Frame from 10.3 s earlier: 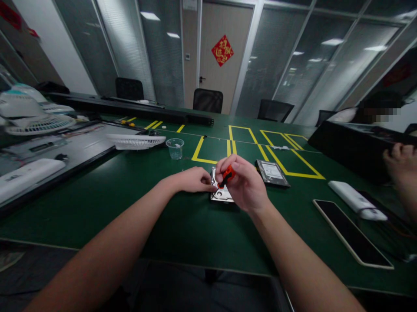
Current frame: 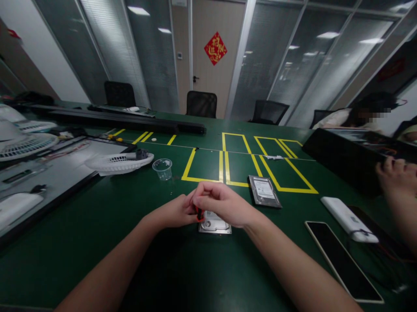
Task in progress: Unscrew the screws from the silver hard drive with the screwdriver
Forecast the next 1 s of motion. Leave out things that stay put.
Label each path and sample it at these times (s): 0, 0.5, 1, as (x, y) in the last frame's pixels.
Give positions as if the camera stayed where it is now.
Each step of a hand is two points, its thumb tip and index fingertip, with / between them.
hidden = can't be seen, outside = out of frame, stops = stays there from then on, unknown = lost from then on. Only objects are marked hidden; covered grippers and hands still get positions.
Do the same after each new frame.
orange and black screwdriver: (199, 212) (202, 203) hidden
left hand: (204, 220)/(206, 209) (201, 220)/(201, 217) (193, 221)/(199, 216)
right hand: (193, 202)/(194, 205) (200, 191)/(193, 208) (186, 204)/(182, 212)

